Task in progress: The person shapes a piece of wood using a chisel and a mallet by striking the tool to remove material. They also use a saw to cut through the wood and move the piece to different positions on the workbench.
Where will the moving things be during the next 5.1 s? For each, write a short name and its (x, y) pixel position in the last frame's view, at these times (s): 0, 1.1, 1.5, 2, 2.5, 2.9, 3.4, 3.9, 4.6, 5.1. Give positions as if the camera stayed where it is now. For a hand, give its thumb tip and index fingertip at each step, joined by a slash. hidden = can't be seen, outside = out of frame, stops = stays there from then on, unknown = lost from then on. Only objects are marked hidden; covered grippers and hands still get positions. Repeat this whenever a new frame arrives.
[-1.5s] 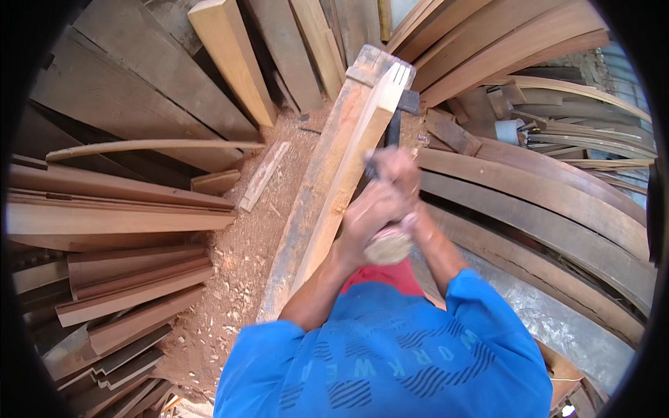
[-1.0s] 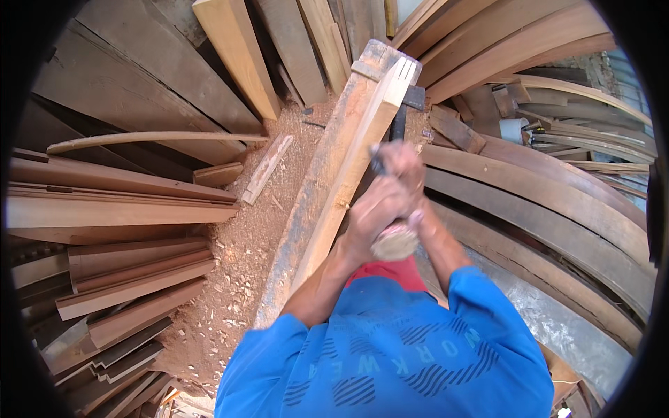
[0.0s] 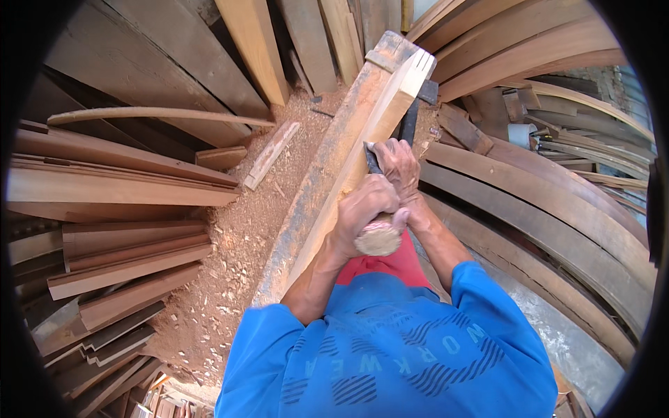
curved light wooden board with slotted ends: (348, 172) (344, 185) (319, 165) (321, 161) (351, 176) (344, 194) (324, 211) (320, 207) stops
wide chisel with brown wooden handle: (376, 193) (460, 181) (466, 169) (461, 164) (479, 112) (438, 115) (408, 159) (460, 182) (431, 183) (428, 180)
left hand: (402, 212)/(391, 211) (337, 253)/(314, 223) (293, 229)/(275, 200) (291, 228)/(275, 202) (340, 248)/(324, 213) (338, 262)/(327, 233) (337, 272)/(307, 252) (340, 229)/(315, 201) (328, 264)/(286, 240) (323, 266)/(285, 237)
right hand: (374, 153)/(378, 153) (424, 171)/(421, 162) (421, 164)/(417, 153) (423, 166)/(420, 156) (461, 115)/(457, 106) (431, 130)/(434, 134) (406, 178)/(405, 176) (445, 186)/(440, 177) (419, 181)/(418, 183) (419, 181)/(417, 181)

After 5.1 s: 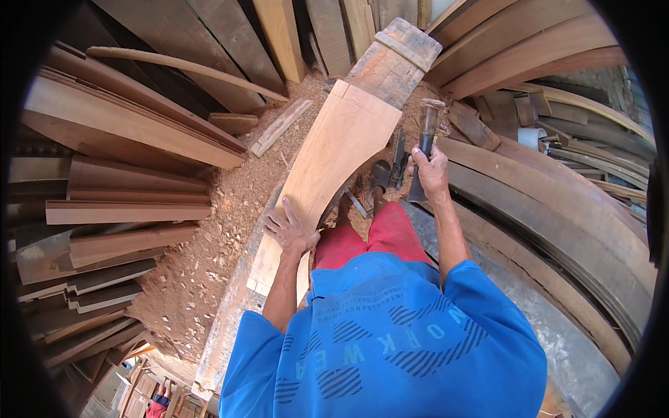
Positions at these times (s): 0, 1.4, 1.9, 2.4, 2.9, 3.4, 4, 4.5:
curved light wooden board with slotted ends: (316, 176) (284, 156) (273, 183) (307, 147) (360, 127) (365, 119) (369, 112) (375, 97)
wide chisel with brown wooden handle: (424, 149) (408, 137) (397, 142) (421, 151) (444, 167) (437, 162) (438, 150) (436, 155)
left hand: (315, 235)/(280, 199) (270, 216)/(264, 187) (274, 215)/(263, 179) (280, 219)/(270, 192) (335, 169)/(329, 136) (336, 169)/(345, 134) (348, 159)/(361, 127) (354, 140)/(372, 107)
right hand: (415, 148)/(414, 150) (396, 135)/(396, 136) (386, 144)/(386, 145) (413, 152)/(412, 153) (436, 167)/(433, 170) (428, 162)/(425, 166) (431, 151)/(430, 155) (431, 156)/(433, 161)

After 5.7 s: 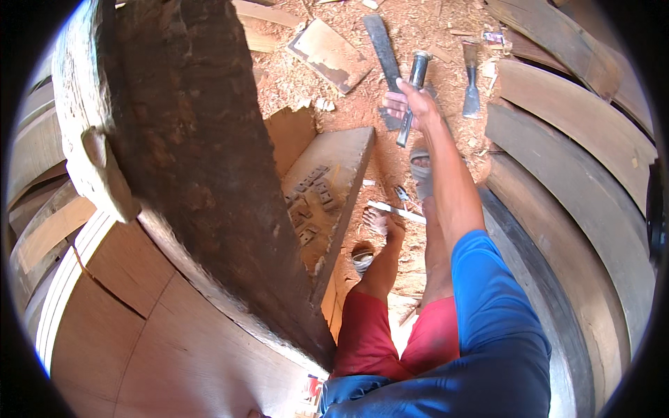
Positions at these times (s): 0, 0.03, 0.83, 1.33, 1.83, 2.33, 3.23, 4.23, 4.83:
curved light wooden board with slotted ends: (167, 334) (165, 334) (142, 323) (241, 264) (291, 293) stops
chisel with black handle and pale top: (412, 96) (409, 93) (414, 112) (489, 288) outside outside hidden hidden hidden
dark square-headed mallet: (390, 82) (390, 79) (384, 116) (435, 297) outside outside hidden hidden hidden
left hand: (245, 368)/(208, 371) (245, 368)/(208, 371) (252, 370)/(227, 369) (265, 377)/(230, 386) outside outside unknown
right hand: (399, 81)/(397, 87) (397, 77)/(394, 85) (396, 99)/(392, 109) (447, 298)/(440, 280) outside outside unknown

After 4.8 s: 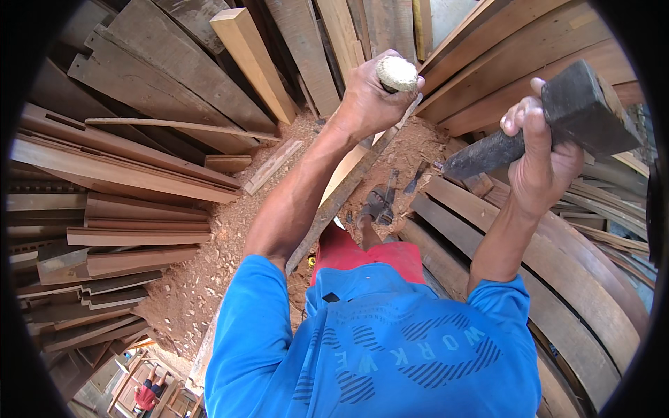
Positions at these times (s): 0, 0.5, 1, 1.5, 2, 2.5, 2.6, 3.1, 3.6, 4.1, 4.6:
chisel with black handle and pale top: (392, 86) (403, 92) (394, 96) (394, 99) (385, 98) (395, 98) (399, 95) (392, 85) (391, 99) (388, 99) (385, 97)
dark square-headed mallet: (549, 125) (496, 50) (502, 46) (485, 45) (518, 48) (495, 42) (476, 42) (508, 44) (458, 52) (486, 45) (443, 54)
left hand: (426, 81)/(409, 82) (425, 96)/(418, 84) (420, 95)/(408, 88) (417, 100)/(406, 90) (417, 93)/(404, 89) (421, 96)/(409, 88) (425, 94)/(414, 86) (421, 86)/(408, 82) (420, 103)/(410, 87) (417, 94)/(404, 89) (415, 95)/(404, 87)
right hand: (530, 109)/(531, 79) (453, 79)/(464, 68) (465, 70)/(469, 60) (451, 79)/(467, 77) (480, 66)/(481, 55) (457, 70)/(469, 68) (453, 81)/(471, 74) (475, 60)/(477, 54) (446, 81)/(460, 73) (457, 68)/(465, 61) (439, 84)/(454, 78)

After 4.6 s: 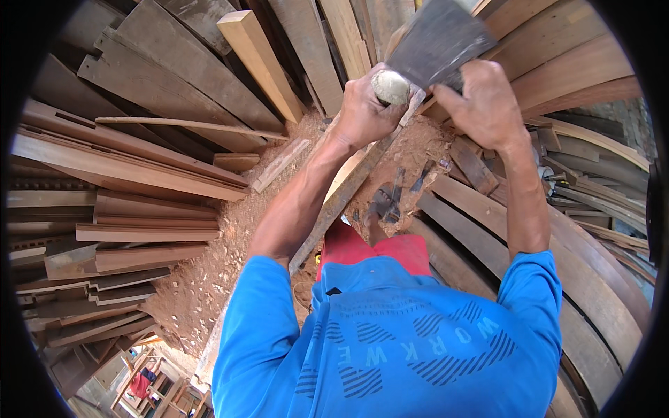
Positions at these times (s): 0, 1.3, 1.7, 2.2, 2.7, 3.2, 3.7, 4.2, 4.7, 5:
curved light wooden board with slotted ends: (342, 184) (342, 184) (342, 184) (342, 184) (342, 184) (342, 184) (342, 184) (338, 183) (327, 187) (327, 187)
chisel with black handle and pale top: (387, 95) (401, 93) (395, 106) (393, 103) (387, 113) (372, 129) (322, 144) (294, 206) (353, 210) (370, 226)
dark square-headed mallet: (441, 52) (444, 63) (438, 71) (433, 69) (433, 82) (412, 96) (440, 163) (418, 196) (393, 147) hidden
left hand: (416, 93)/(405, 86) (424, 93)/(415, 84) (413, 107)/(410, 96) (413, 106)/(411, 91) (403, 117)/(399, 103) (391, 133)/(388, 116) (340, 158)/(328, 146) (320, 205)/(307, 194) (345, 215)/(341, 200) (388, 267)/(383, 256)
right hand: (437, 81)/(453, 75) (442, 92)/(453, 81) (433, 102)/(446, 95) (429, 101)/(439, 92) (425, 112)/(430, 103) (406, 132)/(414, 122) (421, 155)/(423, 161) (409, 186)/(409, 190) (374, 201)/(386, 170) (363, 192)/(367, 177)

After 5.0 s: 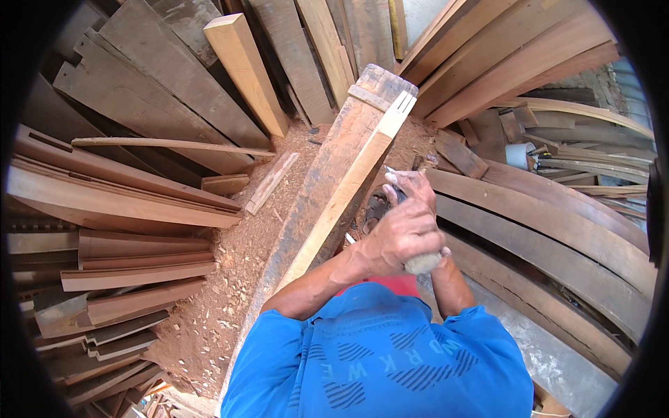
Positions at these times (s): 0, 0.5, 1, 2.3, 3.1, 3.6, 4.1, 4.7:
curved light wooden board with slotted ends: (343, 196) (343, 196) (343, 196) (343, 196) (343, 196) (343, 196) (334, 217) (331, 213)
chisel with black handle and pale top: (408, 219) (371, 217) (367, 224) (365, 202) (349, 243) (343, 255) (429, 213) (439, 180)
left hand: (441, 255)/(436, 244) (398, 240)/(380, 238) (393, 242)/(377, 242) (379, 225)/(369, 225) (367, 251)/(360, 250) (352, 280)/(337, 246) (312, 257)/(307, 238) (305, 229)/(284, 215)
right hand: (387, 189)/(391, 172) (373, 180)/(375, 173) (374, 181)/(374, 177) (370, 169)/(370, 166) (351, 206)/(354, 202) (343, 227)/(345, 223) (388, 214)/(387, 214) (396, 182)/(393, 176)

